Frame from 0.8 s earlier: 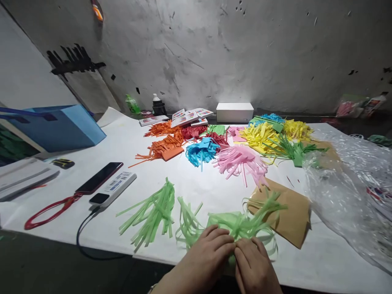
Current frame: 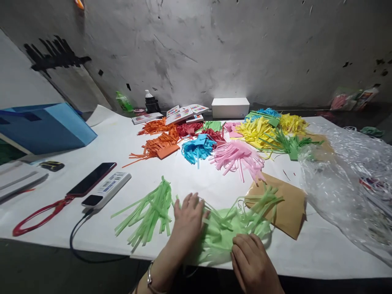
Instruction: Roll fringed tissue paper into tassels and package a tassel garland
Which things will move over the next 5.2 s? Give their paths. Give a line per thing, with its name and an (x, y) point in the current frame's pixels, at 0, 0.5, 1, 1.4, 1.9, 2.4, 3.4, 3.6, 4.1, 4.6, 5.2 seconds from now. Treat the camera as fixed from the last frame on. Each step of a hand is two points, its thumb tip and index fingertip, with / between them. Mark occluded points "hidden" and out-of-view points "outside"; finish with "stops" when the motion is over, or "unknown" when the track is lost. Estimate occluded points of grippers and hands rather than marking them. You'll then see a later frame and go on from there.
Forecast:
green tissue paper tassel: (220, 231) (225, 231) (218, 226) (225, 231) (227, 238) (228, 236) (223, 232) (226, 238) (227, 236) (226, 236) (231, 240)
left hand: (201, 210)/(205, 203) (212, 232)/(219, 220) (222, 261)/(230, 245) (212, 242)/(223, 240) (221, 274)/(223, 249) (211, 235)/(212, 245) (212, 230)/(213, 223) (219, 242)/(225, 245) (211, 229)/(213, 236) (217, 235)/(221, 234) (214, 234)/(216, 241)
right hand: (237, 252)/(229, 251) (235, 252)/(229, 251) (230, 231)/(221, 222) (236, 242)/(235, 224) (241, 268)/(231, 256) (246, 240)/(243, 239) (239, 239)/(229, 240) (236, 246)/(228, 245) (242, 228)/(243, 239) (234, 236)/(230, 243) (250, 239)/(246, 244)

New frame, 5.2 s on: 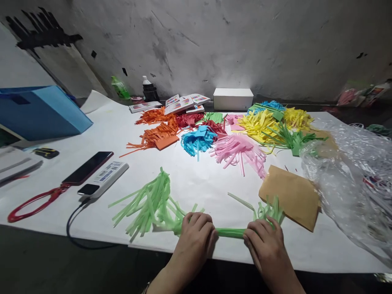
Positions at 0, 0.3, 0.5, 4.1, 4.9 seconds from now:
green tissue paper tassel: (230, 233) (228, 231) (230, 241) (313, 270) (262, 274)
left hand: (213, 227)/(215, 233) (215, 228)/(220, 231) (221, 246)/(223, 245) (370, 264)/(353, 258) (273, 280)/(272, 286)
right hand: (250, 233)/(245, 237) (244, 231)/(237, 233) (237, 250)/(236, 250) (357, 277)/(341, 273) outside/(270, 285)

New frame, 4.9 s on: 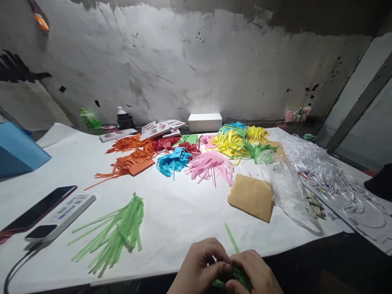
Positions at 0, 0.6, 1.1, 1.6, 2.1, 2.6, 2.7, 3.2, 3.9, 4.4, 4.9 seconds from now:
green tissue paper tassel: (234, 276) (171, 226) (128, 192) hidden hidden hidden hidden hidden hidden hidden hidden
stack of yellow fringed tissue sheets: (230, 145) (230, 145) (230, 145) (231, 141) (228, 149) (229, 151) stops
right hand: (230, 278)/(231, 275) (216, 236)/(216, 220) unknown

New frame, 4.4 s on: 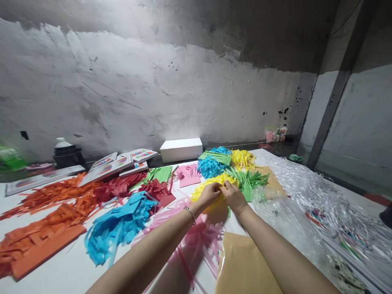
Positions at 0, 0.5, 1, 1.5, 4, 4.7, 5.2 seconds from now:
stack of yellow fringed tissue sheets: (214, 192) (215, 192) (214, 193) (216, 191) (209, 168) (218, 182) (218, 182)
yellow fringed tissue sheet: hidden hidden hidden hidden (282, 171) outside hidden
left hand: (225, 189)/(223, 186) (225, 186)/(224, 183) (225, 186)/(224, 184) (223, 188)/(222, 186) (213, 161)/(211, 159) unknown
right hand: (220, 192)/(220, 188) (221, 188)/(223, 185) (222, 186)/(224, 182) (223, 186)/(224, 183) (287, 154)/(287, 155) outside unknown

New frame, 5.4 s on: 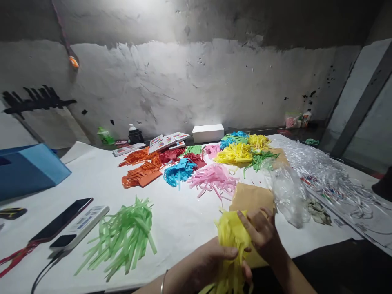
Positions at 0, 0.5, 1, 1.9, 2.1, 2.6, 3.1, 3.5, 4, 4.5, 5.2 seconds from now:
yellow fringed tissue sheet: (233, 241) (222, 229) (214, 241) (213, 239) (215, 238) (212, 231) (214, 229) (215, 236) (216, 236) (215, 238) (217, 240)
left hand: (237, 250)/(250, 250) (184, 230)/(187, 232) (210, 265)/(214, 264) (201, 256)/(208, 257) (201, 245)/(206, 248) (206, 225)/(204, 232) (209, 234)/(212, 239) (204, 239)/(206, 246) (207, 235)/(206, 236) (207, 243)/(210, 249) (210, 247)/(212, 247)
right hand: (252, 223)/(240, 208) (252, 242)/(237, 229) (223, 263)/(216, 246) (224, 248)/(221, 255) (225, 236)/(225, 244) (219, 229)/(216, 226) (220, 238)/(215, 238) (226, 236)/(224, 245) (223, 236)/(220, 243) (226, 241)/(222, 247) (229, 240)/(224, 245)

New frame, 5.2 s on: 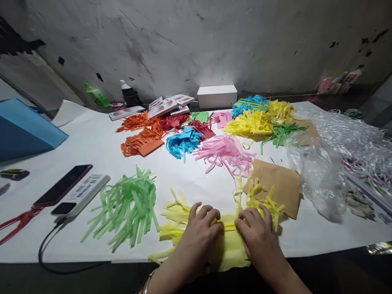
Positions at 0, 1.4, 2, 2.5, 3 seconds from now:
yellow fringed tissue sheet: (228, 222) (230, 220) (229, 215) (301, 183) (338, 262)
yellow fringed tissue sheet: (230, 252) (230, 252) (236, 254) (227, 206) (226, 213)
left hand: (220, 227)/(222, 228) (219, 224)/(221, 227) (229, 228)/(230, 235) (215, 212)/(220, 202) (302, 259)/(312, 252)
right hand: (244, 224)/(237, 229) (240, 219)/(238, 226) (233, 212)/(229, 218) (315, 180)/(306, 178) outside/(357, 276)

